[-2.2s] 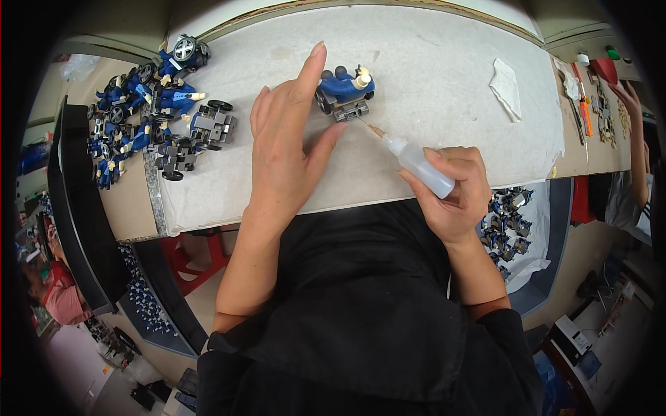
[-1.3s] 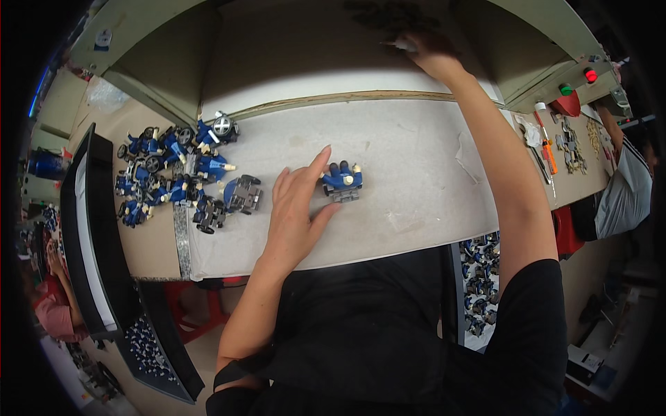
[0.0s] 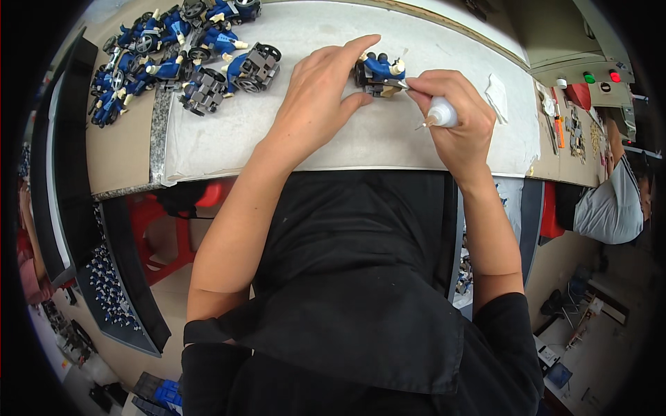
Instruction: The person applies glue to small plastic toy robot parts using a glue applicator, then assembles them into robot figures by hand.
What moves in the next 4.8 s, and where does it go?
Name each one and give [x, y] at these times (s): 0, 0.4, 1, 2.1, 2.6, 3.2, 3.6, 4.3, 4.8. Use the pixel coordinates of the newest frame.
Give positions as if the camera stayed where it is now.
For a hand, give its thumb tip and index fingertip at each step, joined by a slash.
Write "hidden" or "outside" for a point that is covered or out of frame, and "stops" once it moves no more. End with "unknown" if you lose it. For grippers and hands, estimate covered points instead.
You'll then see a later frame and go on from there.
translucent glue bottle with needle tip: [441, 112] [427, 121] [422, 117] [460, 151] [451, 169] [458, 168] [479, 184] [413, 245] [406, 246]
blue and gray wheeled toy robot: [379, 74] [379, 74] [379, 75] [425, 119] [418, 142] [429, 140] [424, 172] [379, 254] [373, 257]
gray plastic plate with tan tab: [392, 86] [387, 87] [386, 87] [422, 108] [418, 135] [436, 135] [437, 170] [389, 257] [382, 257]
right hand: [413, 95]/[415, 81] [408, 101]/[405, 86] [405, 98]/[401, 86] [422, 151]/[447, 82] [412, 166]/[437, 116] [415, 168]/[453, 113] [437, 196]/[457, 146] [386, 266]/[393, 241] [379, 268]/[389, 243]

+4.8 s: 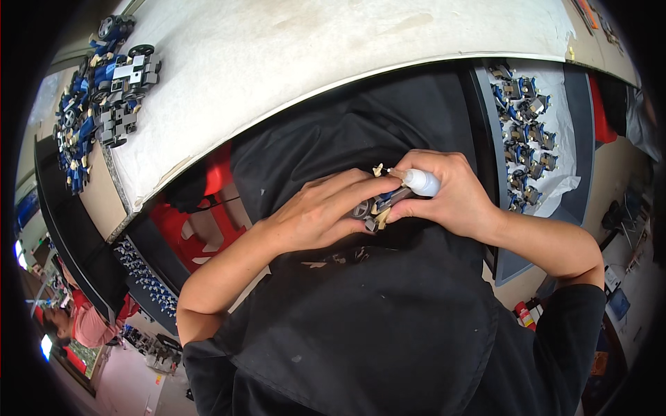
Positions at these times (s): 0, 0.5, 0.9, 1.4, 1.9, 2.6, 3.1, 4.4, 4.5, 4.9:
translucent glue bottle with needle tip: [420, 182] [412, 152] [444, 140] [435, 156] [438, 160] [423, 184] [421, 165] [439, 128] [431, 111] [433, 97]
blue and gray wheeled toy robot: [379, 205] [375, 178] [371, 183] [368, 188] [370, 190] [376, 200] [379, 184] [368, 110] [356, 88] [341, 71]
gray plastic plate with tan tab: [390, 203] [384, 172] [386, 181] [384, 183] [385, 186] [388, 200] [391, 181] [372, 101] [359, 77] [339, 59]
left hand: [369, 229]/[392, 179] [369, 212]/[387, 155] [366, 214]/[377, 164] [366, 215]/[381, 166] [367, 215]/[385, 167] [366, 219]/[386, 178] [366, 205]/[390, 154] [379, 149]/[352, 56] [382, 150]/[337, 37] [375, 147]/[295, 13]
right hand: [388, 219]/[396, 182] [379, 188]/[384, 163] [408, 152]/[403, 149] [401, 173]/[402, 168] [402, 181]/[406, 170] [386, 211]/[389, 174] [385, 198]/[393, 164] [382, 146]/[365, 54] [382, 135]/[356, 27] [375, 116]/[343, 1]

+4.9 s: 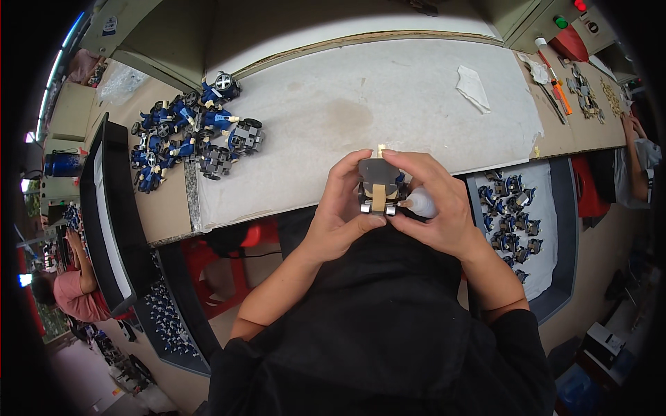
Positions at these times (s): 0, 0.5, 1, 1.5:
translucent glue bottle with needle tip: [420, 203] [442, 225] [477, 231] [467, 240]
blue and gray wheeled toy robot: [379, 185] [393, 217] [437, 228] [431, 239]
gray plastic plate with tan tab: [379, 179] [398, 214] [441, 227] [434, 244]
left hand: [390, 227]/[359, 144] [386, 239]/[398, 188] [427, 249]/[454, 210] [413, 258]/[451, 228]
right hand: [392, 211]/[386, 155] [414, 233]/[421, 199] [449, 227]/[455, 217] [433, 250]/[456, 219]

